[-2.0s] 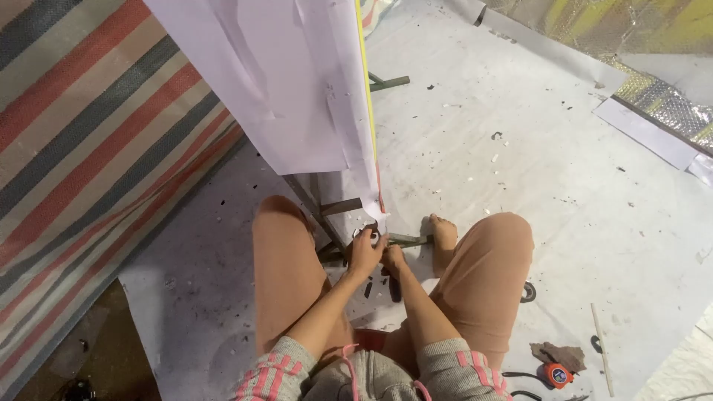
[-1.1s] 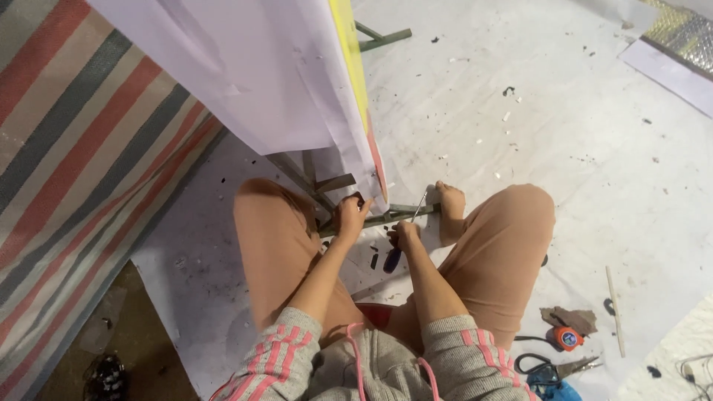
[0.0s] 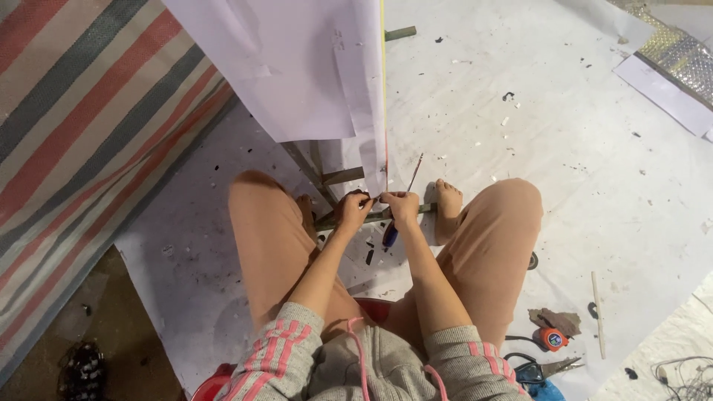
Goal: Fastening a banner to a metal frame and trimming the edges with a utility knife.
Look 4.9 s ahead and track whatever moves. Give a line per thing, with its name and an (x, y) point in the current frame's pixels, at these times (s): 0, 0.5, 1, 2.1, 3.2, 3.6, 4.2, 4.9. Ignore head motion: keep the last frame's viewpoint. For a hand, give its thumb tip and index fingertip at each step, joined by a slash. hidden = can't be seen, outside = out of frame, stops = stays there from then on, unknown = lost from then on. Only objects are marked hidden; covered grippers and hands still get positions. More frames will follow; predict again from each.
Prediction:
screwdriver with blue and orange handle: (402, 205) (403, 211) (400, 201) (386, 199) (386, 200) (397, 197) (420, 214) (412, 217)
right hand: (385, 196)/(387, 196) (386, 195)/(387, 195) (382, 195)/(384, 192) (376, 197)/(383, 194) (380, 196)/(383, 194) (387, 192)/(389, 192) (409, 200)/(409, 199) (399, 209)/(400, 212)

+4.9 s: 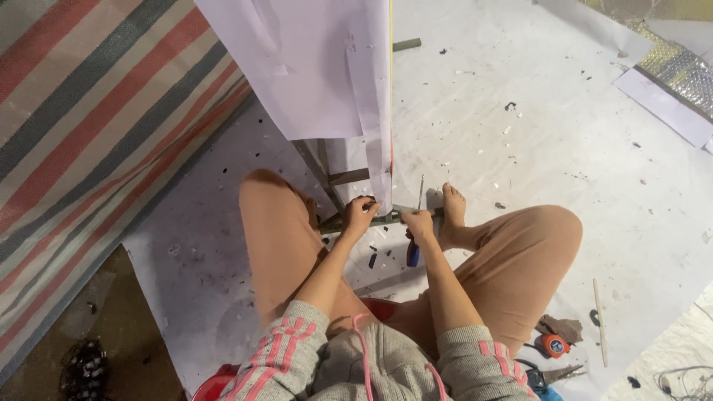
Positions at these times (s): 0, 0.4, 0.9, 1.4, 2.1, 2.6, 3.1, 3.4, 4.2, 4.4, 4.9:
screwdriver with blue and orange handle: (417, 224) (420, 225) (426, 232) (435, 224) (442, 218) (440, 211) (439, 204) (423, 200) (421, 201) (425, 204) (426, 207)
yellow and red banner with white backing: (336, 78) (337, 60) (342, 39) (348, 9) outside outside outside (344, 12) (330, 22) (323, 15) (313, 17)
left hand: (379, 205)/(376, 205) (382, 207)/(378, 201) (379, 190)/(377, 191) (391, 192)/(385, 196) (390, 198)/(400, 206) (363, 180)/(378, 186) (373, 171)/(366, 148) (396, 162)/(387, 138) (393, 138)/(387, 131) (389, 136)/(384, 134) (385, 127)/(380, 136)
right hand: (404, 216)/(405, 219) (406, 209)/(407, 224) (416, 228)/(418, 233) (417, 233)/(429, 232) (427, 214)/(441, 216) (434, 204)/(424, 219) (426, 187)/(419, 182) (414, 182)/(408, 176) (415, 182)/(406, 182) (427, 180)/(413, 182) (426, 181)/(415, 181)

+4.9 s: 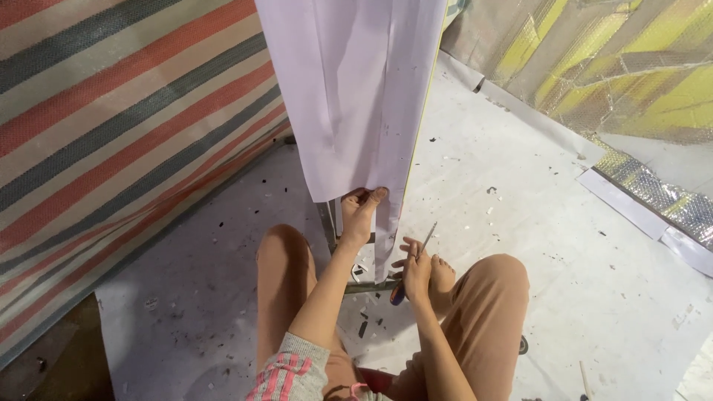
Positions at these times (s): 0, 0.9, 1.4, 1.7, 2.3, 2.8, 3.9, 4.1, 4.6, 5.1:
screwdriver with blue and orange handle: (414, 265) (400, 263) (402, 256) (401, 256) (394, 250) (384, 246) (400, 233) (399, 233) (400, 239) (405, 239)
yellow and red banner with white backing: (359, 106) (361, 131) (362, 132) (363, 128) (370, 121) (377, 113) (383, 86) (383, 96) (381, 103) (378, 104)
left hand: (387, 190)/(381, 198) (394, 226)/(382, 225) (391, 213)/(373, 222) (390, 217)/(373, 223) (380, 215)/(379, 227) (386, 202)/(379, 202) (396, 213)/(384, 186) (398, 220)/(384, 193) (393, 219)/(383, 196) (394, 216)/(384, 194)
right hand: (416, 241)/(405, 240) (395, 247)/(393, 226) (400, 248)/(397, 220) (399, 250)/(397, 221) (398, 250)/(396, 209) (386, 256)/(373, 218) (395, 217)/(409, 200) (394, 207)/(402, 196) (394, 208)/(391, 208) (394, 210)/(394, 212)

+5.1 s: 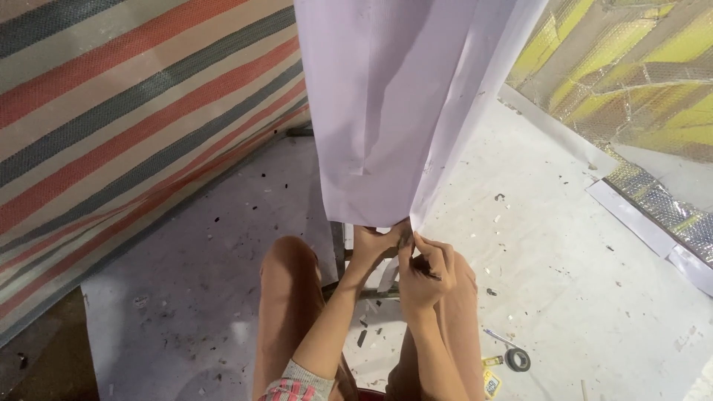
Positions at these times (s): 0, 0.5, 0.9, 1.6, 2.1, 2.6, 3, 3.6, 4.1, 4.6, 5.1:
screwdriver with blue and orange handle: (426, 268) (441, 270) (444, 273) (442, 278) (440, 279) (439, 279) (433, 283) (489, 316) (527, 372) outside (485, 400)
yellow and red banner with white backing: (407, 117) (399, 112) (415, 118) (432, 115) (435, 112) (441, 115) (428, 120) (367, 160) stops
left hand: (409, 234)/(399, 211) (415, 223)/(408, 219) (416, 224)/(411, 219) (416, 220)/(411, 214) (416, 217)/(411, 215) (418, 219)/(410, 216) (422, 213)/(407, 209) (376, 265)/(379, 269) (374, 287)/(377, 283) (369, 307)/(369, 295) (372, 314)/(368, 308)
right hand: (415, 234)/(415, 238) (414, 243)/(422, 245) (431, 245)/(431, 249) (434, 249)/(434, 252) (435, 248)/(435, 253) (433, 248)/(435, 254) (432, 244)/(432, 246) (485, 271)/(487, 262) (538, 351)/(526, 343) outside outside

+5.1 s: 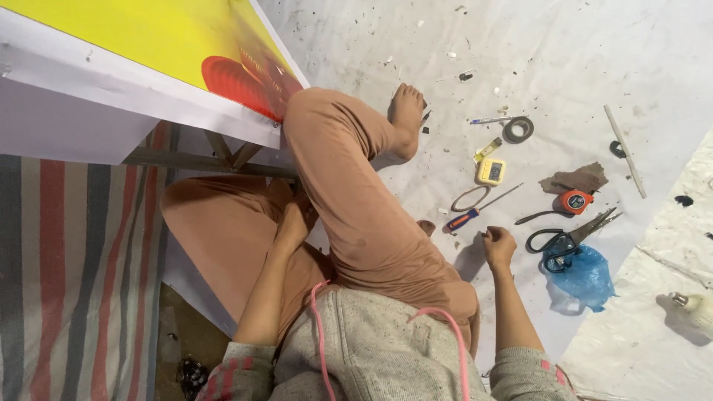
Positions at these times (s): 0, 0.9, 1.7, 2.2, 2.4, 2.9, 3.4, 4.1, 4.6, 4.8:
thin roll of white tape: (469, 198) (469, 198) (469, 198) (469, 198) (469, 200) (464, 206) (329, 236) (300, 312) (297, 253) (304, 235)
left hand: (319, 207)/(319, 202) (314, 230)/(310, 220) (318, 229)/(313, 221) (320, 226)/(316, 221) (322, 226)/(317, 220) (313, 228)/(314, 215) (262, 209)/(294, 182) (305, 207)/(313, 197) (256, 225)/(283, 221) (285, 262)/(282, 221)
right hand: (487, 234)/(489, 228) (458, 213)/(461, 208) (458, 246)/(454, 241) (442, 214)/(443, 205) (433, 222)/(441, 212) (472, 197)/(481, 195) (344, 232)/(344, 226) (318, 302)/(299, 302) (293, 244)/(292, 254) (297, 237)/(284, 238)

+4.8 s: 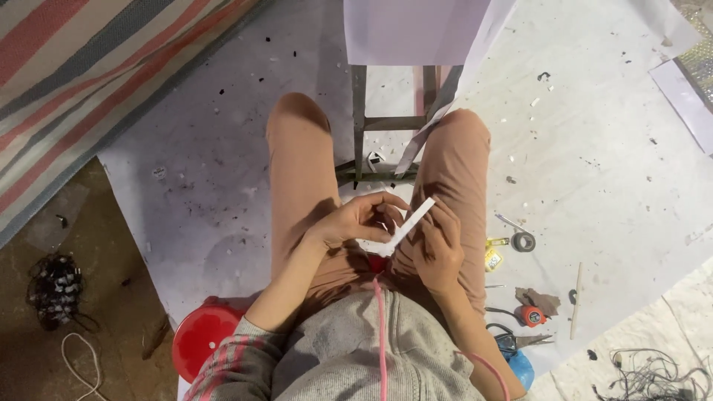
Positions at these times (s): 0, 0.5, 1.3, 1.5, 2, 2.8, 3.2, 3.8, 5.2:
thin roll of white tape: (407, 226) (409, 227) (418, 207) (416, 206) (416, 199) (420, 194) (413, 198) (405, 209) (479, 190)
left hand: (390, 239)/(405, 205) (400, 227)/(408, 210) (407, 214)/(407, 215) (407, 214)/(406, 220) (410, 211)/(412, 202) (410, 216)/(411, 204) (407, 223)/(402, 211) (401, 228)/(404, 223) (367, 170)/(362, 156)
right hand: (423, 228)/(417, 223) (412, 243)/(407, 216) (409, 224)/(411, 218) (412, 224)/(414, 222) (412, 222)/(412, 217) (414, 221)/(418, 215) (410, 227)/(416, 222) (409, 232)/(412, 229) (417, 177)/(426, 164)

